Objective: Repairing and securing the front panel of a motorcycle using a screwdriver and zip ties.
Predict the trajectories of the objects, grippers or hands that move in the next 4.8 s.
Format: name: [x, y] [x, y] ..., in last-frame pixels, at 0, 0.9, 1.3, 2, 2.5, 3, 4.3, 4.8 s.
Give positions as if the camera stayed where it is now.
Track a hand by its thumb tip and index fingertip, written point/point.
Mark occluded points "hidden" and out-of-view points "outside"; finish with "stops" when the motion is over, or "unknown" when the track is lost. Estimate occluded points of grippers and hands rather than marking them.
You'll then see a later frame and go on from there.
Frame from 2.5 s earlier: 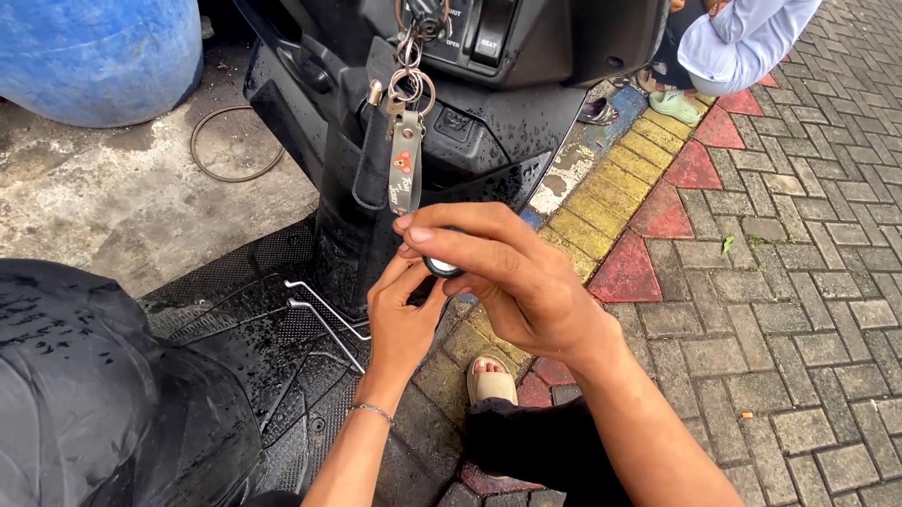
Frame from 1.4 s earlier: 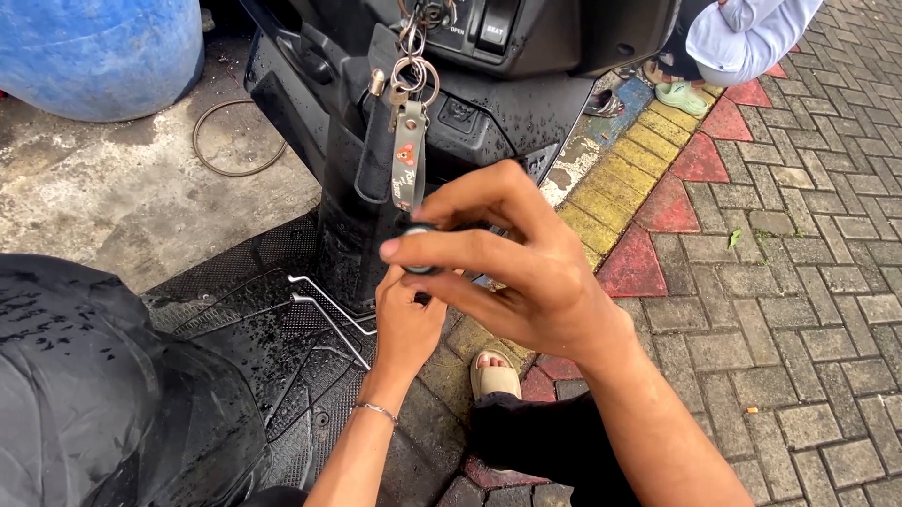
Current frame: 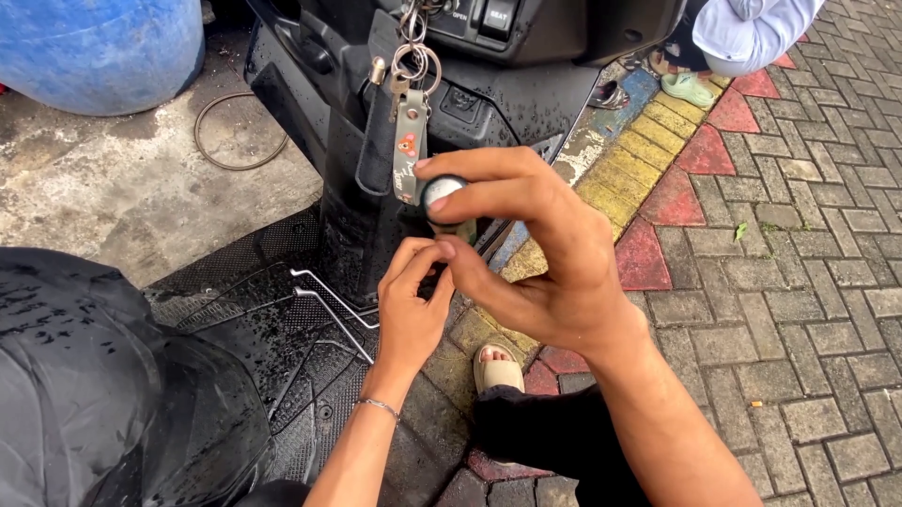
green-handled screwdriver: [447, 218] [491, 213] [493, 210] [497, 214] [529, 192] [555, 243] [545, 303] [541, 310]
left hand: [451, 265]/[452, 258] [468, 264]/[466, 246] [468, 265]/[465, 246] [468, 261]/[466, 247] [472, 263]/[463, 250] [462, 251]/[457, 254] stops
right hand: [431, 240]/[444, 216] [497, 205]/[530, 172] [497, 208]/[533, 171] [505, 211]/[540, 173] [559, 162]/[583, 125] [517, 259]/[524, 232] [498, 255]/[512, 226] [500, 263]/[504, 235]

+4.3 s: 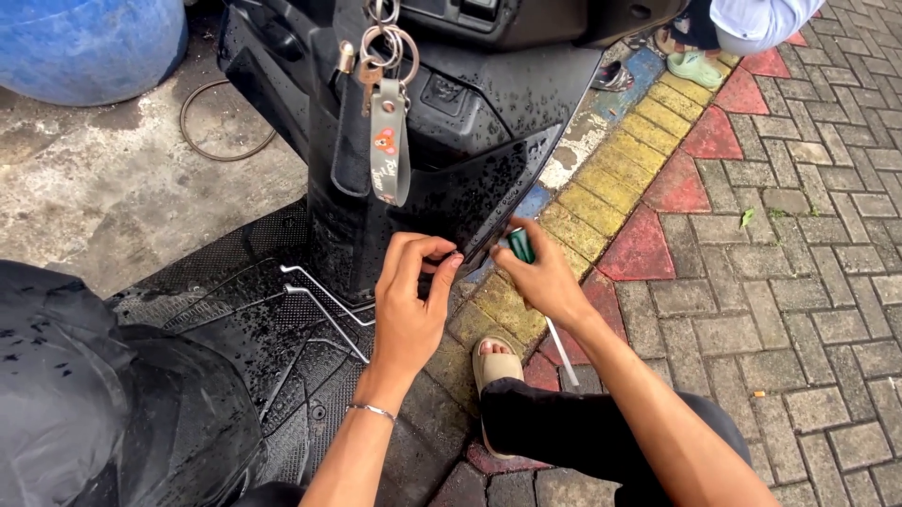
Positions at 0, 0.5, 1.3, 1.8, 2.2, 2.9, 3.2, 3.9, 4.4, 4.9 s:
green-handled screwdriver: [543, 303] [538, 310] [546, 309] [482, 323] [509, 319] [520, 317] [489, 306] [436, 366] [409, 406] [441, 359]
small metal screw: [452, 256] [451, 256] [436, 249] hidden hidden hidden hidden hidden hidden hidden
left hand: [455, 255]/[451, 249] [455, 255]/[452, 251] [424, 239]/[426, 250] [400, 287]/[396, 288] [390, 334]/[392, 332] [401, 337]/[399, 325] [414, 321]/[408, 301] [422, 311]/[438, 310] [419, 348]/[418, 325] [448, 340]/[440, 322]
right hand: [492, 252]/[508, 221] [494, 261]/[500, 230] [492, 272]/[497, 240] [460, 337]/[469, 332] [451, 325]/[453, 297] [468, 342]/[463, 311] [482, 331]/[475, 310] [406, 422]/[390, 395] [461, 399]/[470, 383] [432, 381]/[437, 369]

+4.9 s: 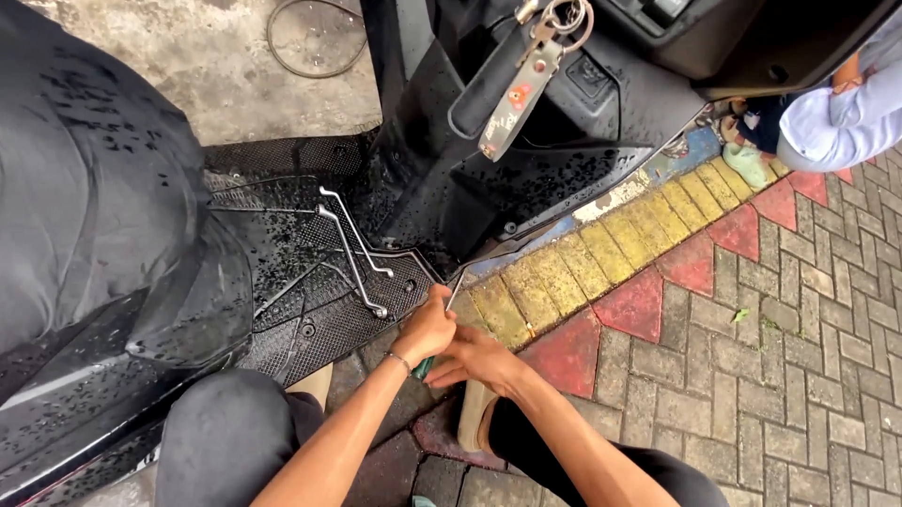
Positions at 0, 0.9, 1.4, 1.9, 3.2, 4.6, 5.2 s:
green-handled screwdriver: [437, 331] [434, 293] [435, 295] [423, 295] [409, 294] [421, 291] [421, 290]
left hand: [451, 316]/[448, 298] [429, 318]/[428, 304] [427, 315]/[426, 300] [410, 334]/[395, 313] [401, 316]/[398, 299] [413, 286]/[406, 312] [407, 303]/[411, 311]
right hand: [429, 344]/[431, 337] [408, 314]/[408, 320] [411, 311]/[411, 318] [402, 303]/[405, 316] [416, 332]/[420, 329] [427, 279]/[415, 280] [431, 279]/[425, 281]

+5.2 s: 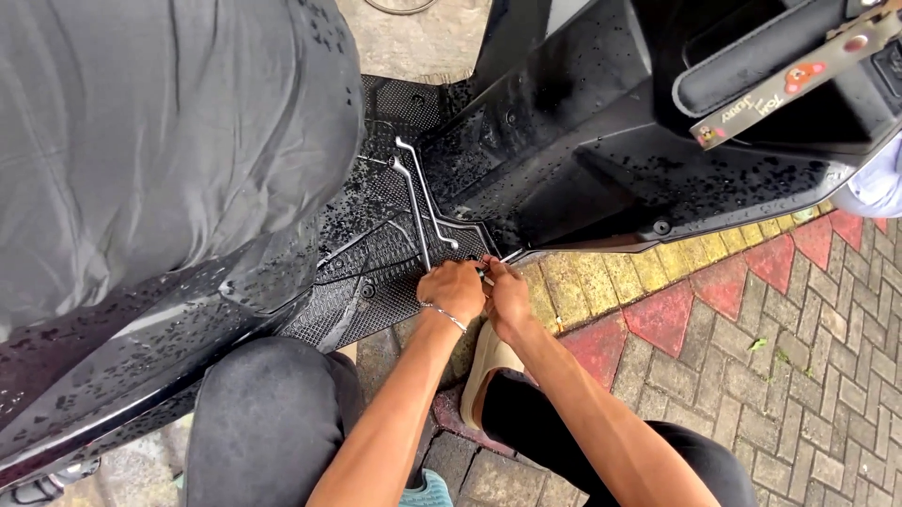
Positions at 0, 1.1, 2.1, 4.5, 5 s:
green-handled screwdriver: [483, 270] [498, 269] [495, 275] [486, 313] [489, 318]
right hand: [493, 260]/[484, 260] [488, 283]/[532, 241] [481, 294]/[498, 289] [494, 341]/[508, 332] [510, 326]/[523, 319]

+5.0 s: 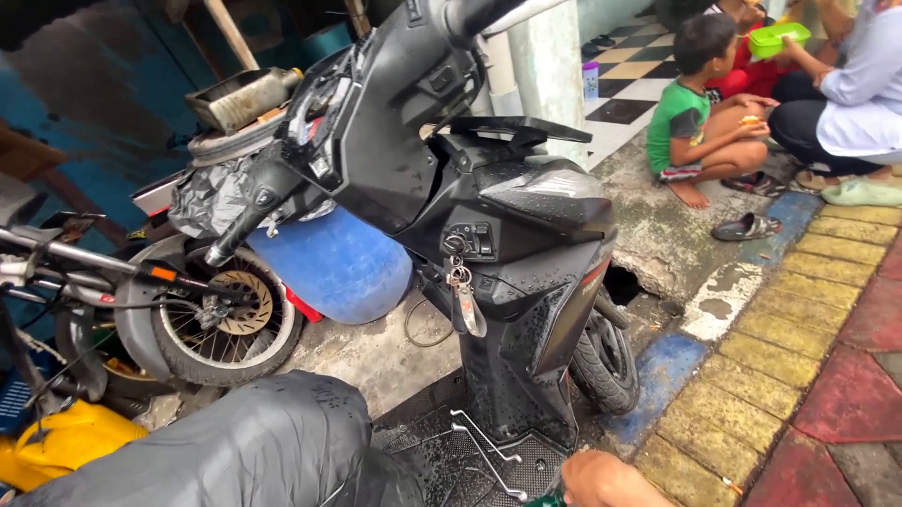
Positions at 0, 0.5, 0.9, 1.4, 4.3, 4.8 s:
green-handled screwdriver: [550, 500] outside [566, 498] [592, 446] [434, 93] [421, 110]
right hand: [567, 497]/[582, 487] outside/[583, 501] [578, 500]/[594, 502] [623, 445]/[613, 443] [446, 125]/[437, 134] [440, 136]/[436, 140]

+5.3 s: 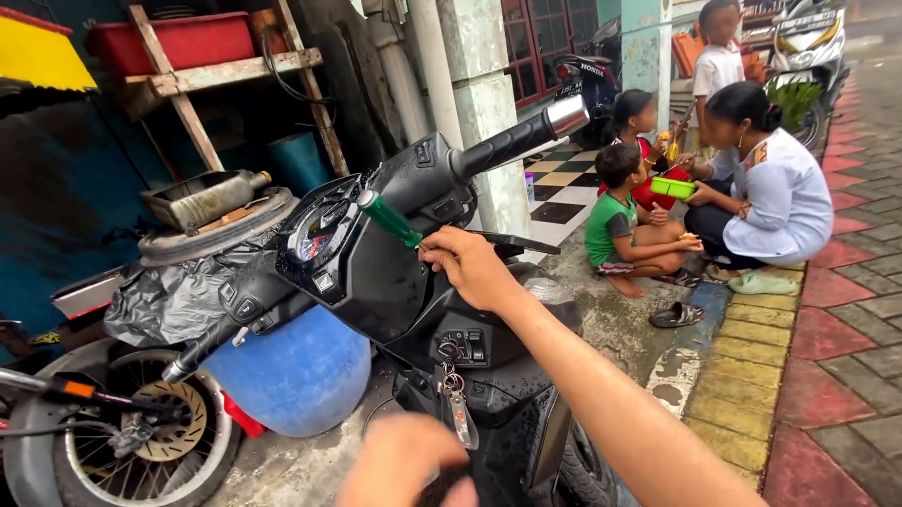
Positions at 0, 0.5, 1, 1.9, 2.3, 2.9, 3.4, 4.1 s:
green-handled screwdriver: [402, 230] [414, 233] [416, 255] [435, 241] [434, 247] [423, 243] [431, 246] hidden
left hand: [454, 436]/[443, 406] [397, 239]/[398, 199] [385, 230]/[380, 244] [436, 200]/[432, 212] [438, 210]/[439, 223] [422, 226]/[398, 214] [440, 227]/[421, 167] [432, 243]/[400, 187]
right hand: [432, 251]/[422, 256] [437, 253]/[427, 256] [440, 262]/[422, 256] [474, 259]/[448, 246] [441, 263]/[441, 252] [444, 258]/[432, 257] [444, 261]/[435, 257] [445, 262]/[440, 256]

